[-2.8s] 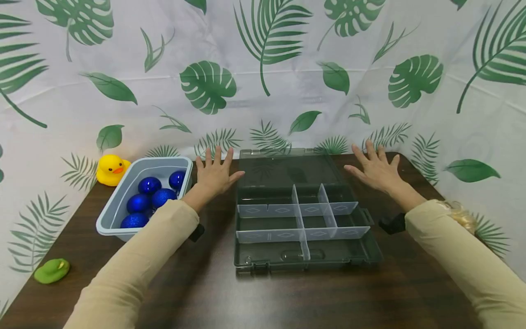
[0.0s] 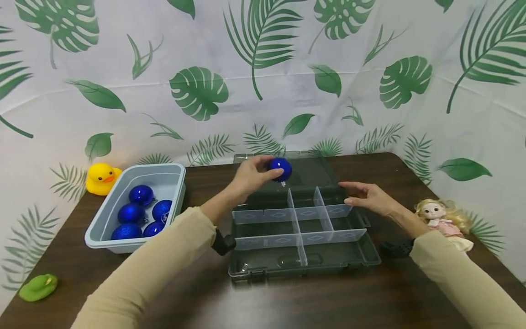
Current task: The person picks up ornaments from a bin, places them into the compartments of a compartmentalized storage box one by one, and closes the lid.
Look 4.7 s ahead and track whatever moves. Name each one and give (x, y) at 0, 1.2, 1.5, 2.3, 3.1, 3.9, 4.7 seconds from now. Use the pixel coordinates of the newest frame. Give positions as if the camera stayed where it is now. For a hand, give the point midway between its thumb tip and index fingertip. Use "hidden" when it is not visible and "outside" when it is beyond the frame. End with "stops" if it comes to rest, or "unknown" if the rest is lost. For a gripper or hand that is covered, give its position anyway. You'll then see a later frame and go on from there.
shiny blue ball ornament: (280, 170) (333, 191) (333, 198) (329, 200) stops
left hand: (280, 165) (337, 186) (335, 187) (206, 163) (144, 180) (148, 185) (152, 186)

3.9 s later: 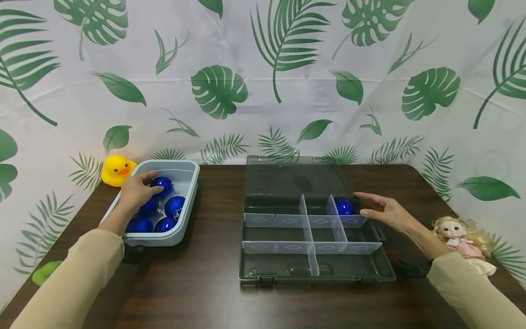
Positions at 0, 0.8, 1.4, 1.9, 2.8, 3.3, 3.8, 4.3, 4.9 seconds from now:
shiny blue ball ornament: (161, 187) (164, 187) (167, 173) (245, 166) (315, 195) (318, 203) (317, 208) stops
left hand: (163, 181) (166, 182) (171, 167) (247, 161) (322, 190) (326, 199) (322, 198) (268, 184) (179, 189)

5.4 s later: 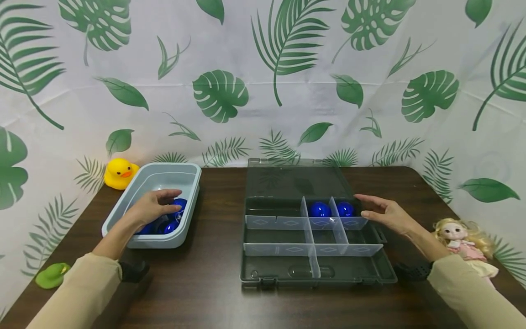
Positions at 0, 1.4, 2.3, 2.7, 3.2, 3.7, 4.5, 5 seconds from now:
glittery blue ball ornament: (177, 209) (237, 181) (266, 202) (270, 210) stops
left hand: (185, 200) (236, 175) (267, 199) (268, 203) (255, 199) (174, 190) (160, 200) (163, 201)

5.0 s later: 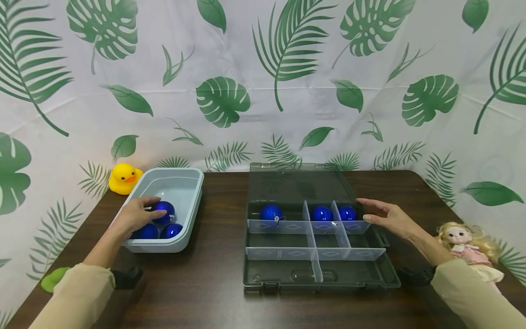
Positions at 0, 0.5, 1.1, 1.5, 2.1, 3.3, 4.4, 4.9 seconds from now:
matte blue ball ornament: (163, 213) (174, 190) (260, 190) (308, 202) (348, 219) (362, 239) stops
left hand: (166, 205) (178, 183) (263, 184) (311, 195) (353, 213) (365, 228) (205, 201) (177, 212)

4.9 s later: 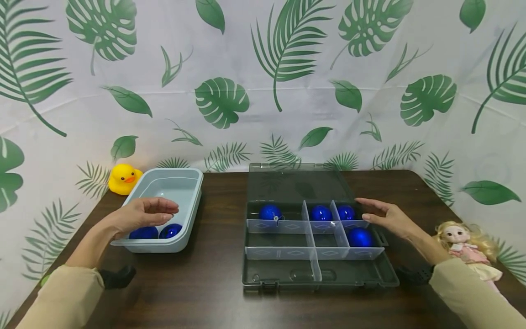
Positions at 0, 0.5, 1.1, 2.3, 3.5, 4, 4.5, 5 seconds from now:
shiny blue ball ornament: (171, 233) (171, 233) (171, 230) (219, 197) (325, 227) (326, 232) (327, 238) (328, 239)
left hand: (176, 212) (181, 222) (184, 228) (223, 188) (333, 220) (334, 225) (331, 224) (256, 202)

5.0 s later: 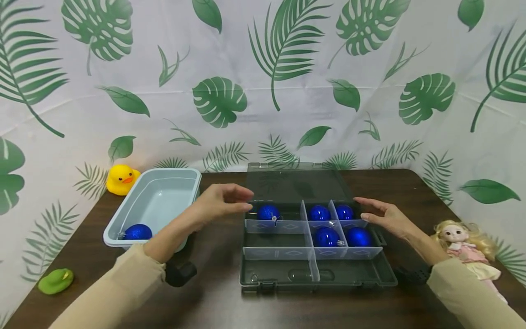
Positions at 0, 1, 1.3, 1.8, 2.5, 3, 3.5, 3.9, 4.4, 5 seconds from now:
glittery blue ball ornament: (138, 234) (138, 234) (138, 234) (143, 233) (150, 229) (193, 205) (265, 218) (271, 228) (270, 234) (260, 238)
left hand: (254, 202) (159, 215) (160, 219) (162, 224) (164, 220) (202, 196) (272, 211) (280, 223) (278, 230) (258, 186)

